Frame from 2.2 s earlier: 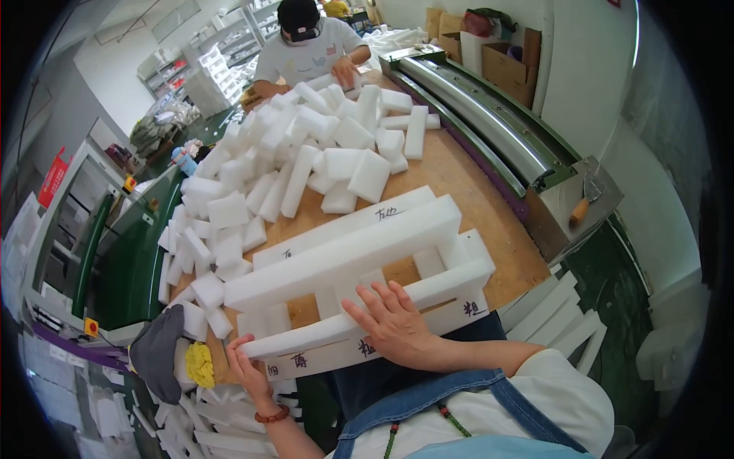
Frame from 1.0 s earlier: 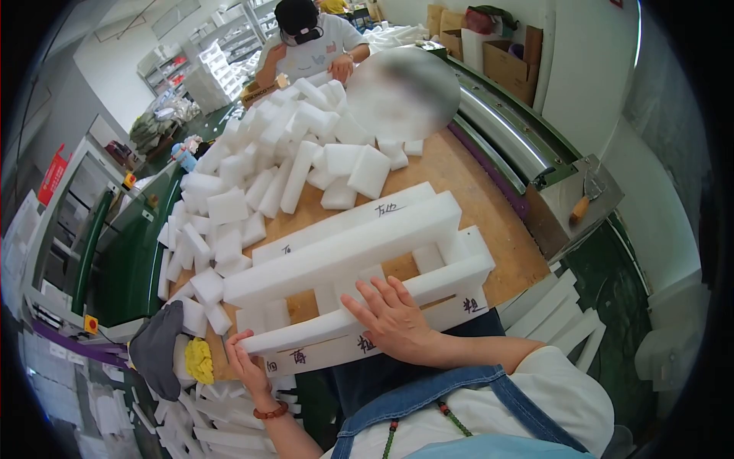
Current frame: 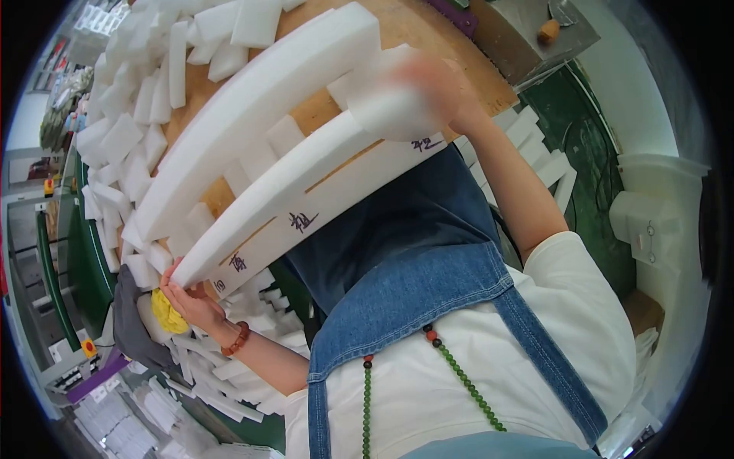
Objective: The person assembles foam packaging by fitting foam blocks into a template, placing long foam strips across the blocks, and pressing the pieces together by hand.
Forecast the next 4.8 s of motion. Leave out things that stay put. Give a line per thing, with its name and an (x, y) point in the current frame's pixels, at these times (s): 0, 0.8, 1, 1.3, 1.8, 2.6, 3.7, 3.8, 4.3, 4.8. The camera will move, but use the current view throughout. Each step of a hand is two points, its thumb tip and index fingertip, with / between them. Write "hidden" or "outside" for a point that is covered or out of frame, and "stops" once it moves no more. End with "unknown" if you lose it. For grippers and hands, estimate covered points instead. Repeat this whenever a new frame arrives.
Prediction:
thin long white foam strip: (273, 186) (337, 131) (364, 147) (364, 144) (316, 160) (344, 150) (252, 211) (248, 213) (256, 203) (257, 202)
left hand: (171, 283)/(173, 266) (395, 102)/(419, 56) (420, 100)/(445, 74) (408, 106)/(429, 91) (403, 109)/(426, 85) (408, 113)/(446, 64) (218, 221)/(217, 223) (188, 252)/(188, 245) (169, 266)/(166, 255) (169, 264)/(167, 259)
right hand: (404, 72)/(386, 83) (405, 130)/(428, 111) (406, 125)/(430, 111) (407, 124)/(429, 111) (414, 127)/(431, 109) (454, 140)/(457, 86) (419, 64)/(404, 78) (422, 62)/(406, 76) (426, 64)/(421, 73) (421, 69)/(413, 79)

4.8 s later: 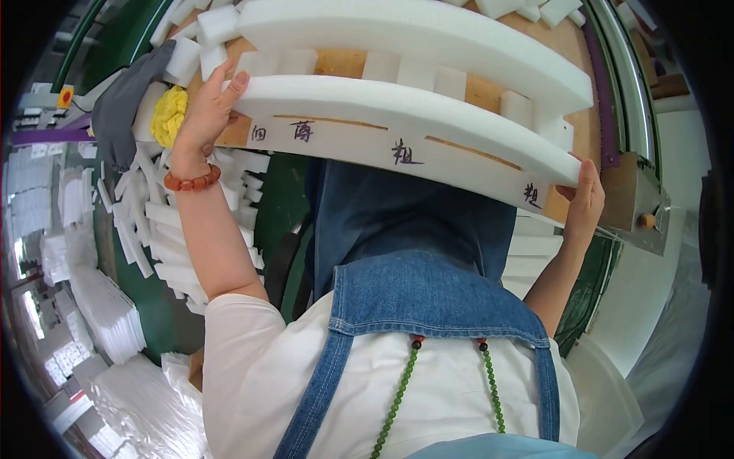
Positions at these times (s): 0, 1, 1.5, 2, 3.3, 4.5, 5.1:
thin long white foam strip: (411, 107) (402, 105) (425, 112) (424, 111) (420, 110) (399, 104) (398, 105)
left hand: (244, 68)/(236, 65) (242, 75)/(229, 59) (322, 87)/(285, 32) (395, 128)/(416, 86) (417, 127)/(418, 87) (259, 99)/(234, 63) (226, 78)/(241, 68)
right hand: (587, 162)/(568, 157) (587, 162)/(565, 156) (563, 162)/(582, 143) (440, 152)/(444, 101) (438, 138)/(436, 97) (558, 162)/(564, 143) (588, 170)/(573, 158)

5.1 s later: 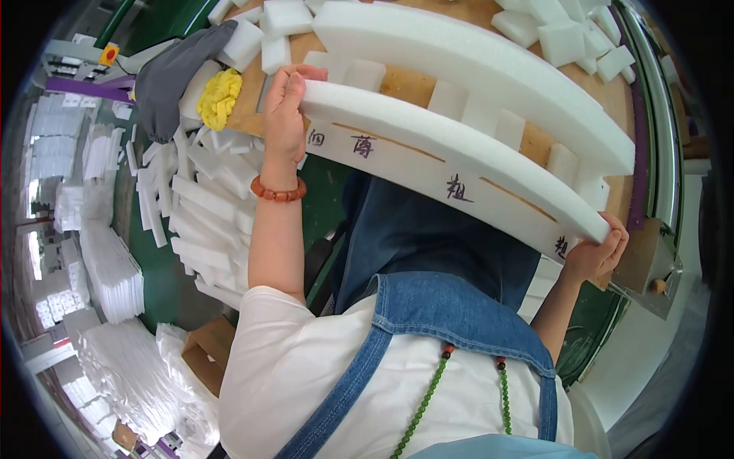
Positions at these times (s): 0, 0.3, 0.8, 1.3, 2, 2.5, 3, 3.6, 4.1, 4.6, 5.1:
thin long white foam strip: (464, 143) (466, 143) (463, 144) (464, 142) (464, 141) (466, 136) (470, 163) stops
thick long white foam strip: (487, 67) (487, 67) (487, 67) (487, 67) (487, 67) (487, 67) (487, 67) (580, 53) (704, 225) (678, 194) (636, 127)
left hand: (297, 76)/(313, 69) (292, 82)/(301, 78) (292, 83)/(298, 82) (292, 84)/(297, 82) (291, 87)/(301, 86) (293, 84)/(295, 81) (294, 82)/(285, 58) outside (695, 200)/(699, 176) (674, 174)/(678, 157) (601, 89)/(608, 70)
right hand: (616, 233)/(605, 219) (618, 233)/(611, 217) (619, 231)/(606, 217) (619, 231)/(610, 218) (619, 228)/(606, 216) (620, 227)/(607, 213) (631, 224)/(626, 205) (690, 200)/(695, 185) unknown

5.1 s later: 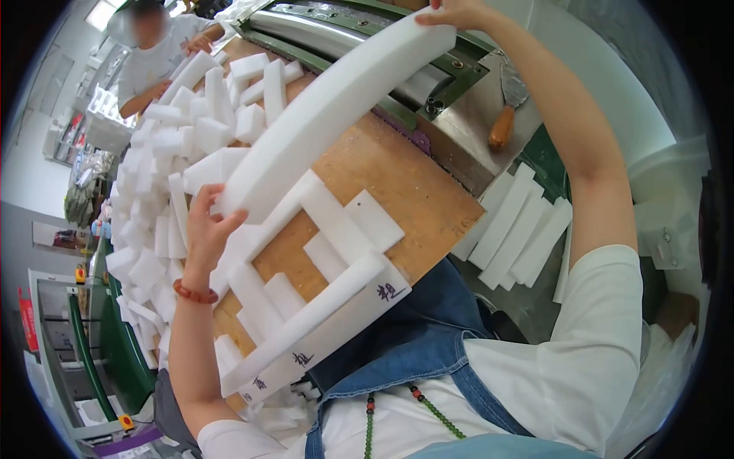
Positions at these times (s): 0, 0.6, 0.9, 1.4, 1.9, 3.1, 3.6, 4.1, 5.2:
thick long white foam strip: (321, 109) (300, 86) (445, 11) (412, 40) (334, 104) hidden (215, 263) (237, 268) (216, 282)
left hand: (240, 214)/(229, 189) (223, 182)/(209, 153) (398, 41)/(378, 26) (366, 78)/(350, 64) (256, 200)/(246, 177) unknown
right hand: (414, 22)/(424, 21) outside outside outside (432, 12)/(439, 10) unknown

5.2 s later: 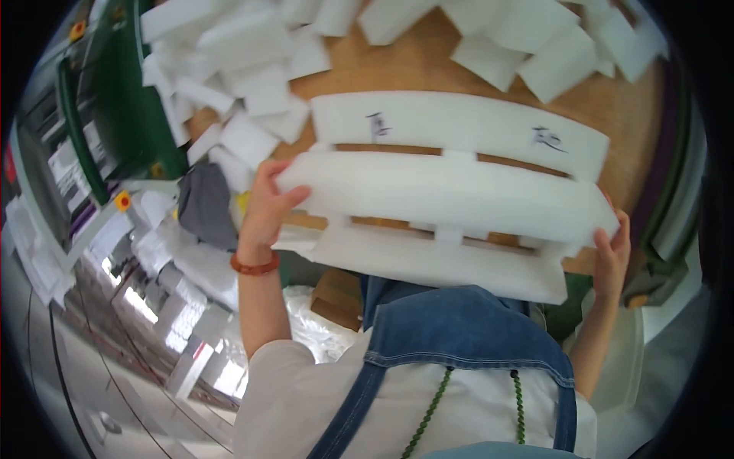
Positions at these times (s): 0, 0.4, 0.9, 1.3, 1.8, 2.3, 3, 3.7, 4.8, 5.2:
thick long white foam strip: (453, 193) (445, 192) (441, 190) (443, 187) (454, 190) (451, 191) (457, 171) (467, 191) (546, 239) (545, 237)
left hand: (300, 191)/(291, 163) (307, 196)/(293, 167) (310, 192)/(291, 169) (310, 190)/(292, 170) (310, 187)/(296, 167) (311, 180)/(305, 132) (309, 185)/(299, 136) (480, 221)/(501, 155) (588, 234)/(623, 212) (590, 228)/(616, 209)

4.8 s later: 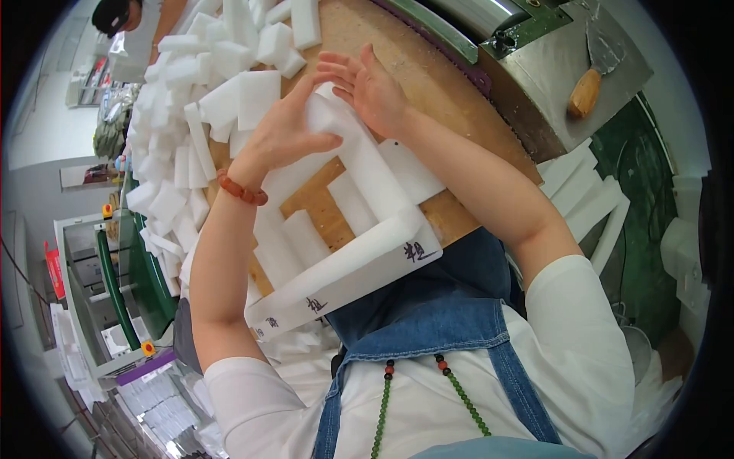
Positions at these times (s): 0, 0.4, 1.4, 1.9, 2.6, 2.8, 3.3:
thick long white foam strip: (270, 184) (271, 183) (275, 184) (230, 203) (238, 213) (235, 215) (210, 265)
left hand: (332, 137)/(333, 83) (332, 133)/(327, 92) (332, 133)/(330, 93) (304, 89)/(303, 74) (201, 232)/(204, 225) (185, 259)/(189, 248) (207, 278)/(195, 259)
right hand: (372, 41)/(320, 56) (354, 50)/(302, 70) (348, 52)/(308, 72) (312, 83)/(301, 89) (318, 103)/(311, 103) (314, 99)/(309, 95) (201, 272)/(178, 261)

